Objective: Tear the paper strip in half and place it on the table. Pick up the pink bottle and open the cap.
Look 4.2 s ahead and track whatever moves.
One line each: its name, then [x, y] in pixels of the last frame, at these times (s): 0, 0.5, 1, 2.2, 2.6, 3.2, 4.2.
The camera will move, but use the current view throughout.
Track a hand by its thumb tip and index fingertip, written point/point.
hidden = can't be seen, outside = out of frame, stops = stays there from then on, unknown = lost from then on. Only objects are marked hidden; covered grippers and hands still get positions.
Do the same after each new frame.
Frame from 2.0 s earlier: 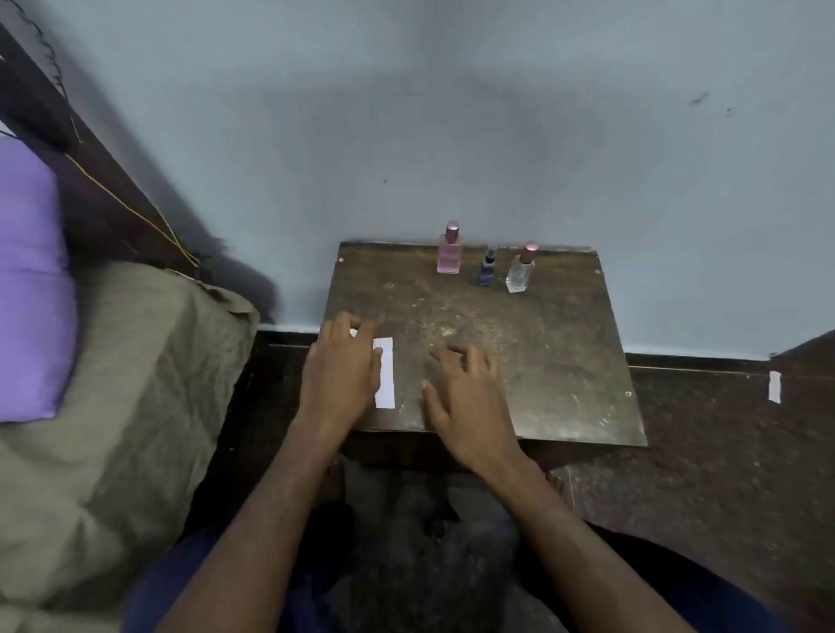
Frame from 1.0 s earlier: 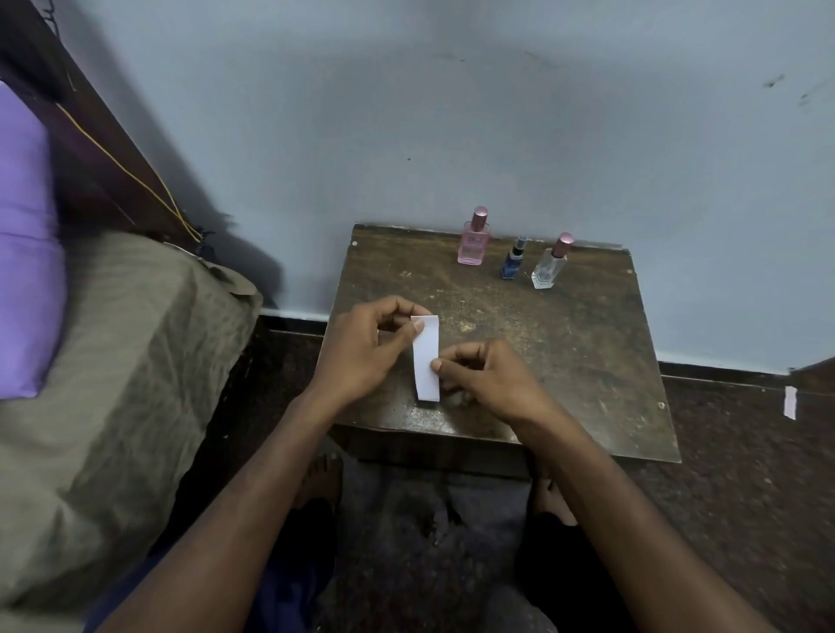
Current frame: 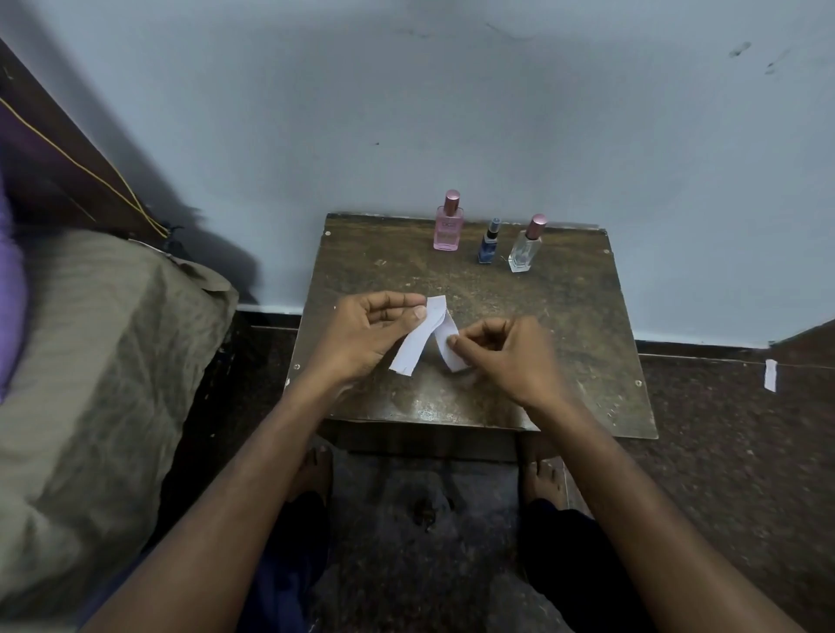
stack of white paper strips: [417, 335] [422, 343] [415, 336] [380, 352] stops
pink perfume bottle: [447, 231] [447, 231] [447, 231] [447, 231] [447, 231] [447, 231] [455, 314]
metallic pink bottle cap: [451, 202] [451, 202] [451, 202] [451, 202] [451, 202] [451, 202] [480, 289]
left hand: [422, 316]/[421, 305] [425, 322]/[426, 308] [414, 308]/[417, 282] [422, 326]/[424, 306] [443, 341]/[443, 307] [415, 287]/[412, 270] [472, 332]/[468, 273]
right hand: [452, 341]/[456, 347] [442, 325]/[448, 324] [441, 310]/[447, 315] [446, 319]/[461, 298] [461, 322]/[462, 303] [443, 218]/[460, 162] [469, 313]/[483, 292]

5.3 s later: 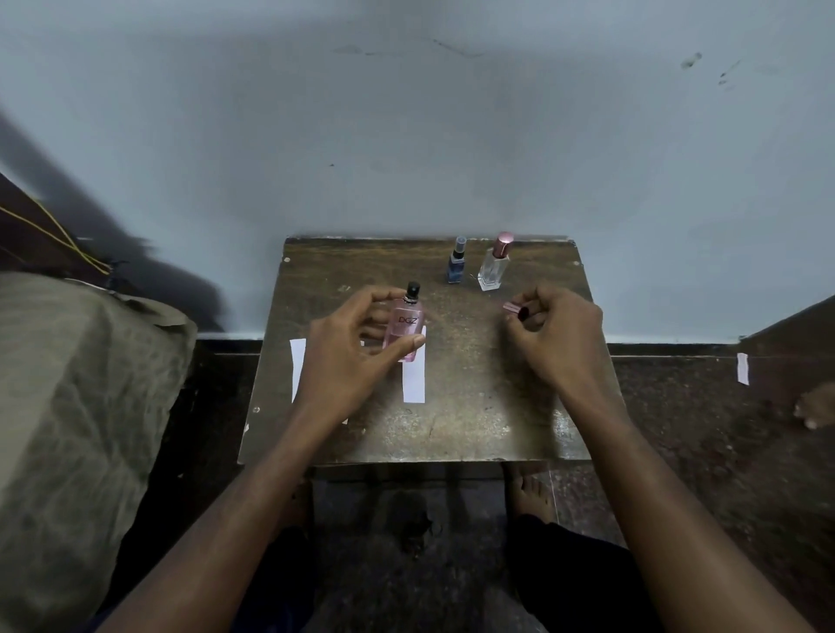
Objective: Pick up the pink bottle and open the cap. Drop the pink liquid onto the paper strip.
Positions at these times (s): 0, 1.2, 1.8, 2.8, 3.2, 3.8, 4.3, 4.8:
white paper strip: [414, 373] [414, 373] [433, 376] outside outside outside outside outside
pink perfume bottle: [404, 329] [480, 338] [481, 334] outside hidden hidden hidden outside
left hand: [425, 339]/[404, 291] [404, 336]/[409, 304] [409, 345]/[411, 339] [337, 594]/[332, 587] [301, 631]/[295, 615] [308, 599]/[299, 583] [307, 608]/[300, 587] [315, 608]/[306, 591]
right hand: [510, 312]/[514, 304] [463, 298]/[451, 288] [481, 287]/[460, 274] outside/[512, 616] outside/[506, 606] [554, 629]/[517, 571] [613, 615]/[555, 557] outside/[618, 606]

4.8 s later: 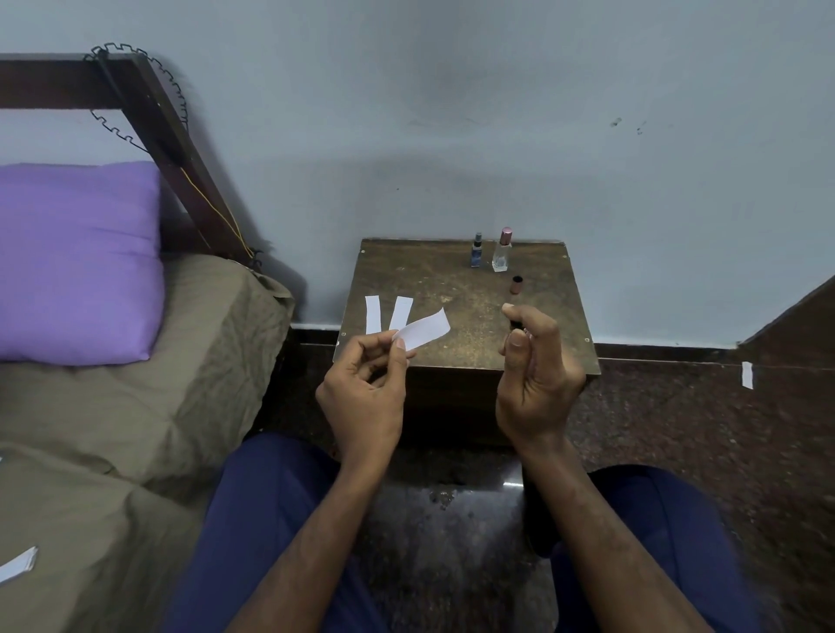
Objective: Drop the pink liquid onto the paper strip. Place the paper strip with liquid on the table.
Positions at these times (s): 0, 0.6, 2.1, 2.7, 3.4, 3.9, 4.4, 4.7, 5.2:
white paper strip: [424, 329] [427, 327] [429, 293] [413, 301] [453, 301] [480, 292] [475, 294] [465, 302] [496, 251]
pink perfume bottle: [518, 342] [526, 343] [452, 265] [434, 256] stops
left hand: [398, 342]/[393, 339] [407, 340]/[399, 334] [417, 311]/[415, 305] [402, 294]/[403, 295] [440, 300]/[443, 286] [446, 324]/[448, 321] [454, 316]/[460, 311] [441, 318]/[442, 318] [427, 322]/[429, 315]
right hand: [529, 324]/[515, 308] [504, 324]/[533, 295] [446, 262]/[456, 245] [430, 254]/[440, 237] [454, 298]/[458, 300] [481, 287]/[491, 288] [478, 286]/[480, 285] [485, 292]/[488, 290] [510, 266]/[509, 259]

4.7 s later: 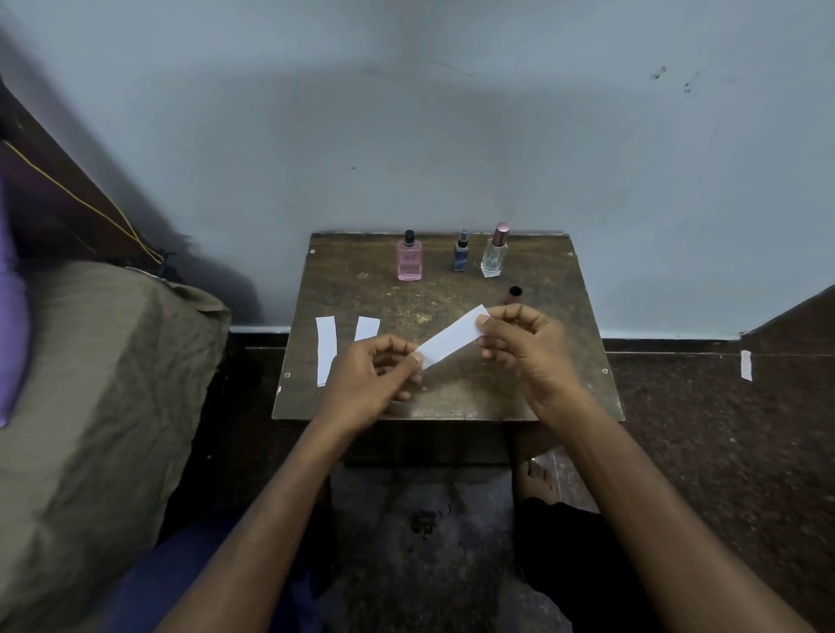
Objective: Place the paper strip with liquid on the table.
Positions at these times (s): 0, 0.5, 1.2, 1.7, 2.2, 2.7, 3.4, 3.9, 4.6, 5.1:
white paper strip: [451, 337] [499, 278] [489, 305] [481, 341] [474, 366] [487, 367] [492, 367] [547, 222] [478, 296] [487, 319]
left hand: [418, 357]/[420, 357] [400, 361]/[401, 352] [436, 395]/[420, 339] [437, 393]/[421, 338] [438, 394]/[420, 337] [438, 395]/[422, 338] [440, 392]/[464, 363] [437, 398]/[457, 363] [435, 397]/[421, 343] [435, 396]/[423, 340]
right hand: [478, 323]/[483, 318] [521, 301]/[518, 288] [521, 318]/[519, 312] [499, 355]/[501, 356] [507, 359]/[512, 361] [516, 354]/[521, 361] [527, 352]/[528, 358] [581, 260]/[581, 256] [518, 307]/[518, 301] [478, 355]/[479, 355]

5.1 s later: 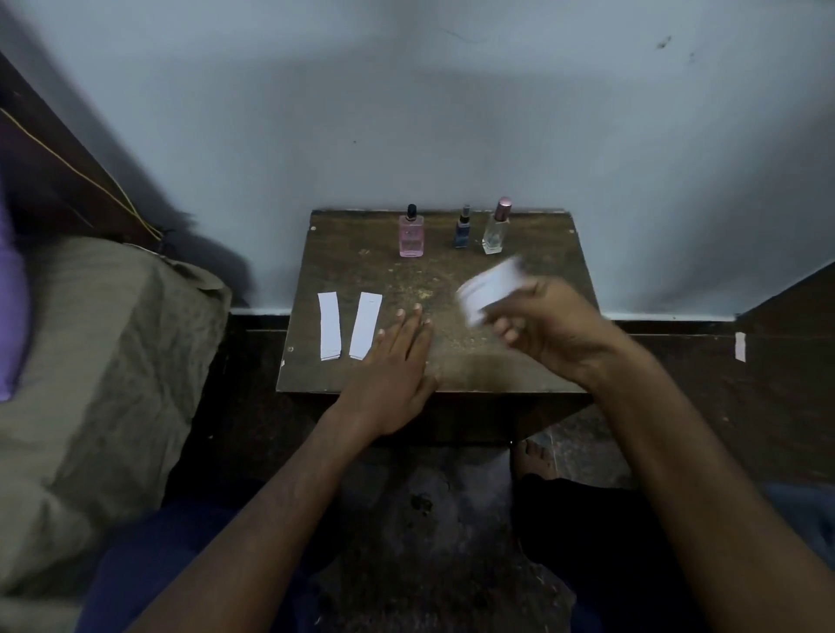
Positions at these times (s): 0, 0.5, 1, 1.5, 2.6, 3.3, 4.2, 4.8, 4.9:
white paper strip: [491, 288] [454, 326] [454, 342] [469, 290] [554, 188] [553, 275] [449, 362] [433, 315] [432, 313]
left hand: [437, 370]/[425, 316] [436, 369]/[424, 324] [419, 350]/[445, 330] [423, 302]/[424, 294] [418, 331]/[426, 318] [430, 359]/[426, 313] [437, 342]/[445, 333] [419, 306]/[424, 285] [418, 297]/[420, 278]
right hand: [481, 324]/[482, 324] [482, 320]/[491, 318] [488, 330]/[491, 329] [510, 281]/[511, 280] [542, 250]/[537, 230] [504, 307]/[494, 296] [473, 333]/[471, 333] [435, 287]/[429, 272] [431, 285]/[426, 268]

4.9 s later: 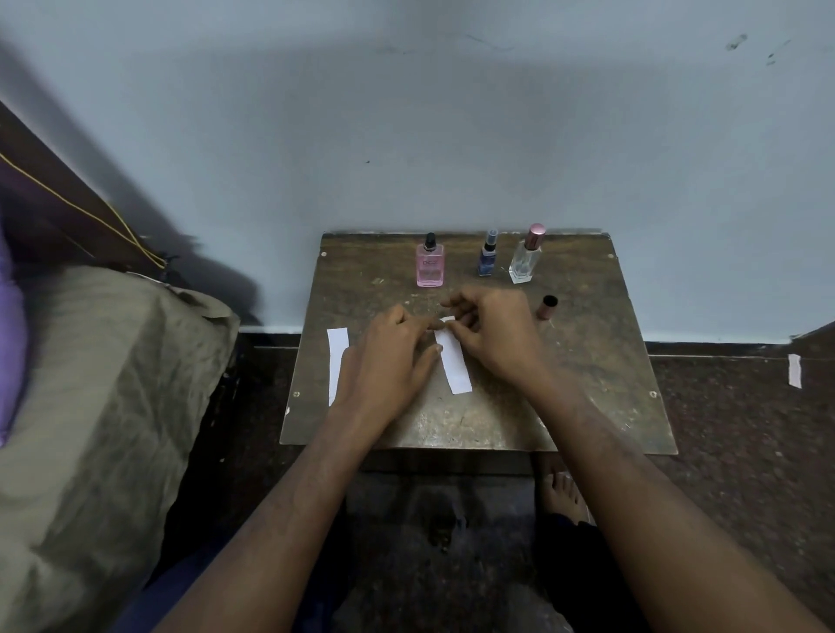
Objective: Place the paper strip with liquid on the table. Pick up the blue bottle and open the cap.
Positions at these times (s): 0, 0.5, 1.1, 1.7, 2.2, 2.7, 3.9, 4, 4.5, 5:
white paper strip: [454, 356] [449, 354] [442, 348] [441, 347] [441, 347] [441, 347] [432, 321] stops
pink perfume bottle: [429, 266] [429, 266] [429, 266] [429, 266] [429, 266] [429, 266] [446, 271] [440, 273] [428, 277] [424, 279]
metallic pink bottle cap: [547, 307] [534, 304] [518, 300] [453, 225] [428, 236] [430, 239] [451, 245] [443, 248] [429, 253] [427, 255]
left hand: [438, 339]/[440, 315] [442, 343]/[440, 315] [437, 332]/[433, 303] [425, 303]/[421, 294] [418, 307]/[417, 302] [425, 328]/[426, 309] [427, 315]/[421, 286] [418, 308]/[412, 287] [394, 318]/[395, 304] [381, 350]/[376, 334]
right hand: [453, 322]/[447, 303] [522, 297]/[522, 283] [513, 306]/[509, 293] [450, 236]/[466, 221] [427, 244]/[435, 235] [431, 265]/[438, 231] [450, 268]/[463, 221] [443, 270]/[455, 221] [435, 282]/[442, 238] [455, 288]/[447, 280]

